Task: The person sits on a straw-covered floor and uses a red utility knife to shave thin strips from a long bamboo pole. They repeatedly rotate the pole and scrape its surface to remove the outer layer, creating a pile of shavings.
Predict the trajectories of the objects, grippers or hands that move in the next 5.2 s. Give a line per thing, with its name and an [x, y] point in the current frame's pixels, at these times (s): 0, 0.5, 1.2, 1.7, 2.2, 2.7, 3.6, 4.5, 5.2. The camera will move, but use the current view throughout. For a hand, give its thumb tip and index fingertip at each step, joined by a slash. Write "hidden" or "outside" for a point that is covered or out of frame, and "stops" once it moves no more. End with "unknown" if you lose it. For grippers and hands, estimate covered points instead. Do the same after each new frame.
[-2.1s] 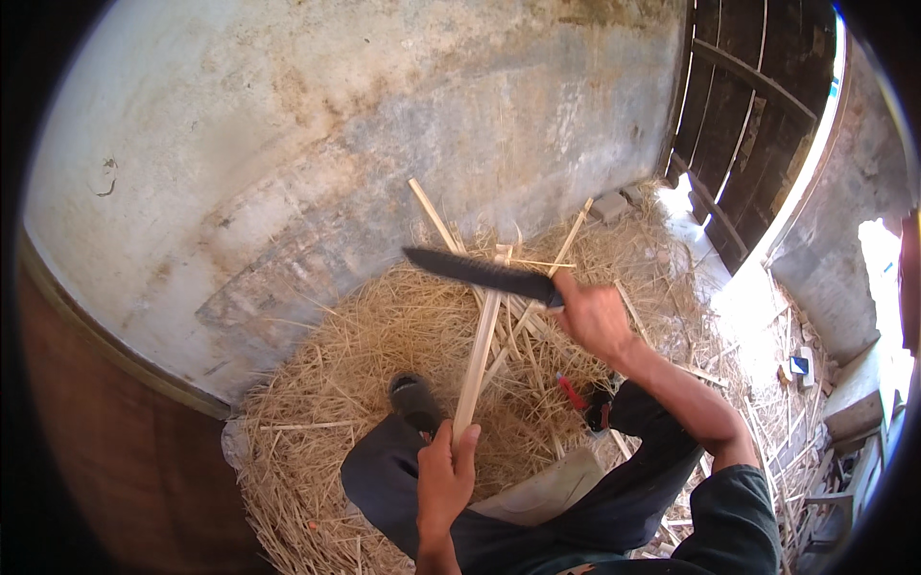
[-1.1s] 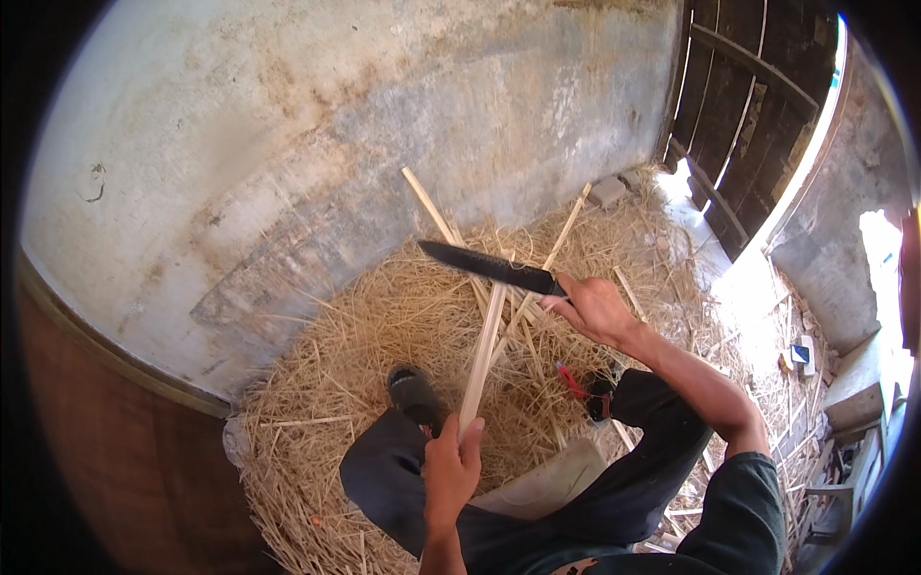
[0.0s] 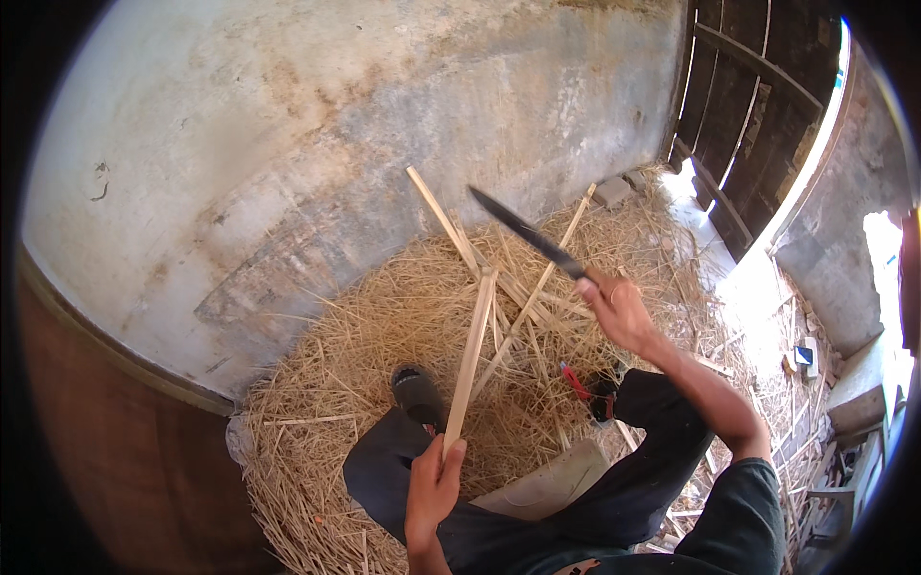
long split bamboo strip: [469, 359] [493, 346] [507, 361] [500, 348] [499, 361] [481, 364] [476, 368] [506, 366] [508, 363]
large black knife: [544, 246] [483, 413] [588, 184] [504, 322] [489, 342] [539, 264] [566, 208] [503, 326] [486, 390]
left hand: [460, 441]/[461, 453] [473, 421]/[474, 444] [475, 446]/[478, 464] [482, 429]/[482, 449] [485, 442]/[480, 451] [457, 446]/[467, 472] [450, 451]/[469, 480] [468, 430]/[485, 459] [487, 450]/[481, 465]
right hand: [576, 282]/[580, 290] [531, 426]/[544, 389] [609, 230]/[618, 243] [548, 350]/[569, 330] [546, 331]/[569, 315] [582, 300]/[591, 305] [605, 254]/[605, 273] [536, 365]/[555, 344] [543, 366]/[559, 342]

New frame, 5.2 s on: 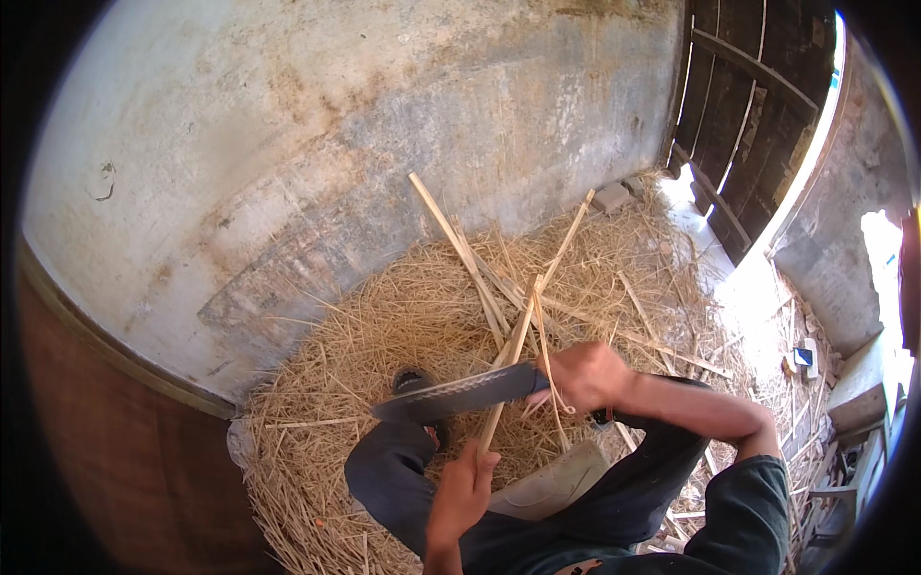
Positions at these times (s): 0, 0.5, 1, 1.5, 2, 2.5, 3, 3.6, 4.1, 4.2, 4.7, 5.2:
long split bamboo strip: [511, 362] [504, 362] [504, 361] [471, 384] [492, 375] [473, 393] [503, 366] [493, 360] [524, 388] [493, 387] [501, 379] [413, 376]
large black knife: [489, 388] [564, 236] [520, 294] [612, 174] [506, 303] [559, 218] [484, 361] [483, 371] [585, 193] [557, 199] [503, 315] [576, 265]
left hand: [490, 447]/[484, 463] [474, 446]/[476, 473] [475, 440]/[482, 472] [449, 458]/[454, 492] [465, 444]/[466, 483] [449, 458]/[454, 497] [479, 454]/[481, 477] [478, 449]/[472, 460] [482, 469]/[478, 476] [477, 466]/[475, 475] [480, 460]/[479, 470] [404, 459]/[418, 489]
right hand: [545, 365]/[561, 342] [607, 278]/[613, 303] [558, 349]/[583, 335] [642, 216]/[643, 244] [550, 348]/[575, 333] [606, 264]/[613, 275] [535, 377]/[562, 359] [540, 381]/[564, 357] [599, 249]/[605, 250] [607, 240]/[612, 248] [555, 349]/[578, 337] [597, 277]/[605, 290]

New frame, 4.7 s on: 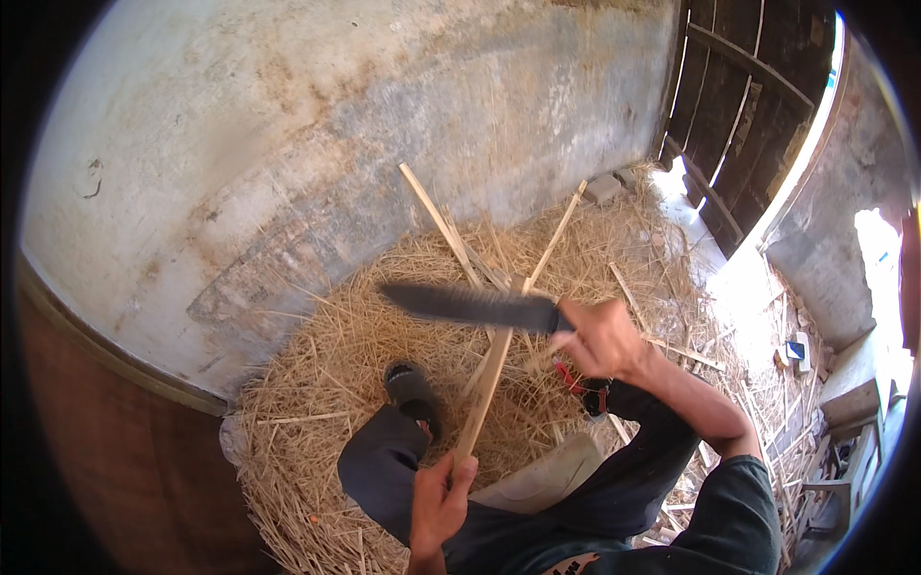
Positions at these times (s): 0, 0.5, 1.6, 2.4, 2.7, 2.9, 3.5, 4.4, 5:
long split bamboo strip: [491, 374] [401, 373] [405, 363] [434, 350] [429, 346] [424, 342] [437, 324] [514, 273] [546, 258]
large black knife: [497, 310] [567, 263] [481, 407] stops
red utility knife: [568, 378] [568, 378] [566, 375] [558, 365] [547, 293] [542, 264] [503, 304] [586, 219] [531, 391]
left hand: [472, 457]/[471, 467] [394, 458]/[411, 488] [394, 421]/[431, 448] [413, 417]/[448, 447] [409, 419]/[445, 448] [410, 417]/[447, 443] [421, 398]/[456, 426] [464, 434]/[482, 454] [492, 421]/[499, 440]
right hand: [545, 343]/[568, 330] [584, 269]/[592, 282] [570, 364]/[574, 366] [552, 377]/[559, 373] [547, 310]/[544, 305] [541, 280]/[534, 279] [498, 251]/[465, 244] [605, 200]/[569, 192] [527, 408]/[525, 372]

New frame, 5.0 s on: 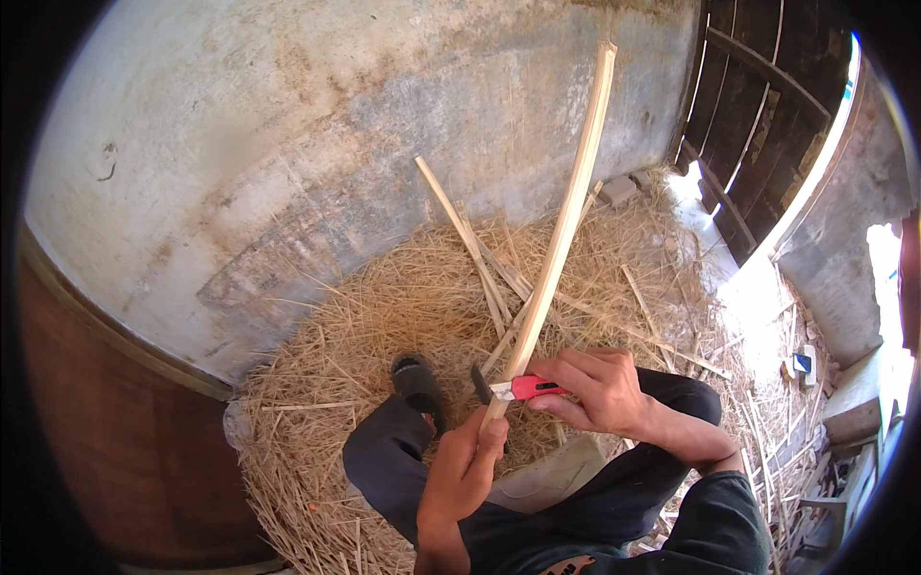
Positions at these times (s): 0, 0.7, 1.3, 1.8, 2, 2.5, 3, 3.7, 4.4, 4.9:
long split bamboo strip: [557, 256] [547, 259] [565, 333] [518, 301] [512, 298] [556, 268] [557, 270] [566, 270] [554, 266] [581, 311]
red utility knife: [535, 387] [535, 378] [648, 215] [633, 329] [620, 290] [545, 390] [540, 393] [550, 393] [544, 378] [646, 215]
left hand: [495, 417]/[502, 436] [496, 418]/[493, 436] [495, 469]/[492, 476] [466, 429]/[467, 435] [465, 421]/[463, 423] [494, 424]/[502, 427] [496, 430]/[498, 438] [494, 437]/[503, 447] [494, 432]/[499, 445] [498, 466]/[501, 477]
right hand: [531, 406]/[531, 369] [534, 391]/[539, 357] [638, 217]/[642, 212] [620, 332]/[635, 324] [619, 299]/[627, 296] [536, 410]/[541, 376] [537, 404]/[540, 375] [540, 408]/[545, 380] [535, 400]/[540, 369] [625, 242]/[627, 226]

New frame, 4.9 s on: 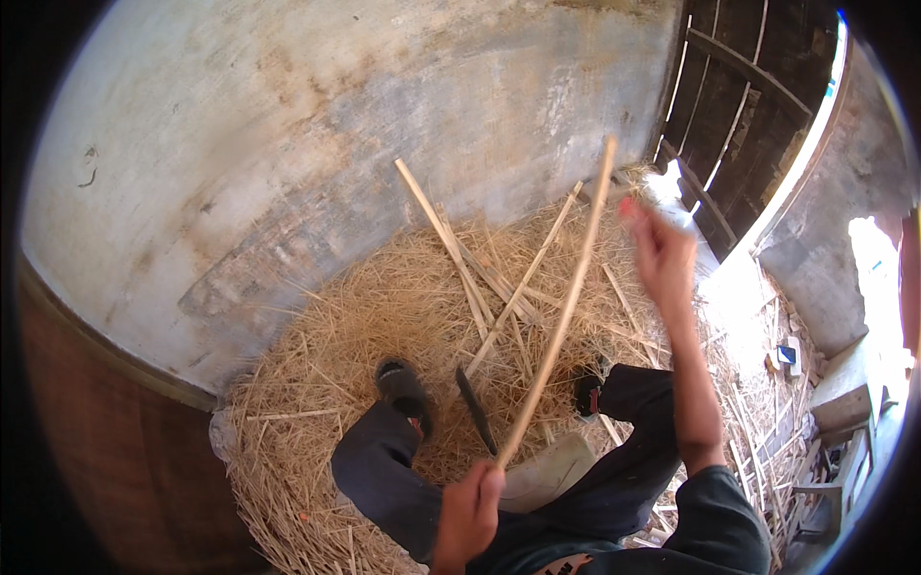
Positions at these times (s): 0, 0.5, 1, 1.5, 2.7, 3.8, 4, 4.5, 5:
long split bamboo strip: [568, 310] [513, 288] [530, 309] [509, 312] [515, 248] [524, 250] [523, 254] [520, 298] [534, 265]
red utility knife: [632, 214] [600, 342] [617, 206] [646, 214] [533, 372] [523, 370] [522, 371] [620, 257] [526, 391]
left hand: [491, 468]/[495, 479] [450, 435]/[478, 462] [458, 449]/[480, 470] [458, 453]/[462, 467] [457, 417]/[484, 437] [479, 417]/[484, 428] [476, 422]/[481, 433] [476, 446]/[474, 457] [490, 428]/[484, 434]
right hand: [611, 242]/[612, 226] [591, 331]/[597, 313] [594, 210]/[592, 182] [635, 192]/[620, 191] [530, 383]/[527, 351] [524, 386]/[522, 353] [523, 387]/[522, 354] [610, 267]/[608, 257] [525, 405]/[522, 375]

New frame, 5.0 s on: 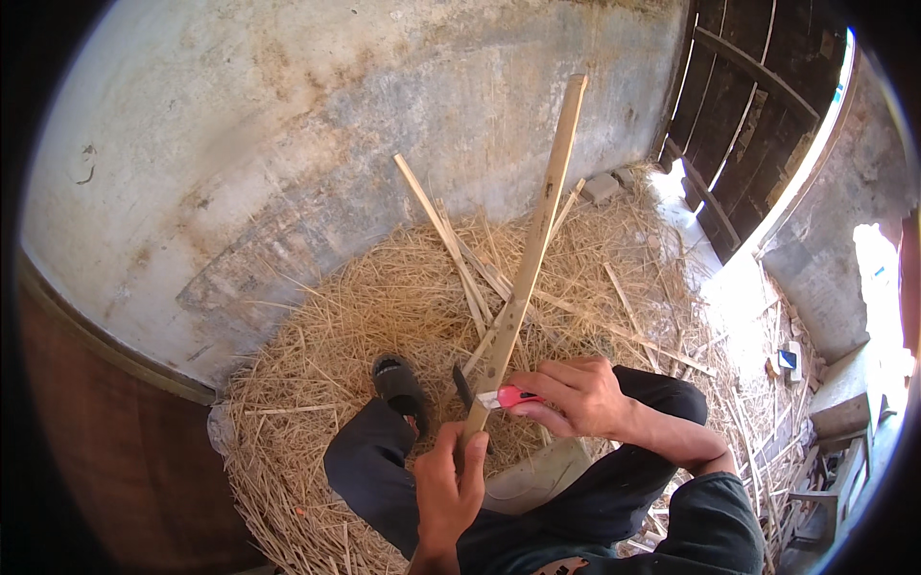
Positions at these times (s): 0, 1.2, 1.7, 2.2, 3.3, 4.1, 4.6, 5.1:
long split bamboo strip: [530, 267] [515, 298] [534, 277] [528, 283] [526, 280] [527, 275] [563, 336] [541, 330]
red utility knife: [518, 397] [596, 303] [519, 400] [525, 379] [510, 414] [517, 404] [639, 242] [575, 354]
left hand: [481, 434]/[474, 439] [458, 452]/[471, 470] [477, 436]/[484, 450] [473, 442]/[478, 454] [460, 441]/[481, 466] [468, 440]/[483, 460] [475, 480]/[485, 497] [462, 451]/[484, 490]
right hand: [516, 411]/[514, 381] [584, 314]/[581, 297] [515, 416]/[516, 386] [522, 394]/[525, 367] [507, 429]/[513, 402] [513, 420]/[518, 387] [623, 261]/[617, 253] [541, 363]/[537, 344]

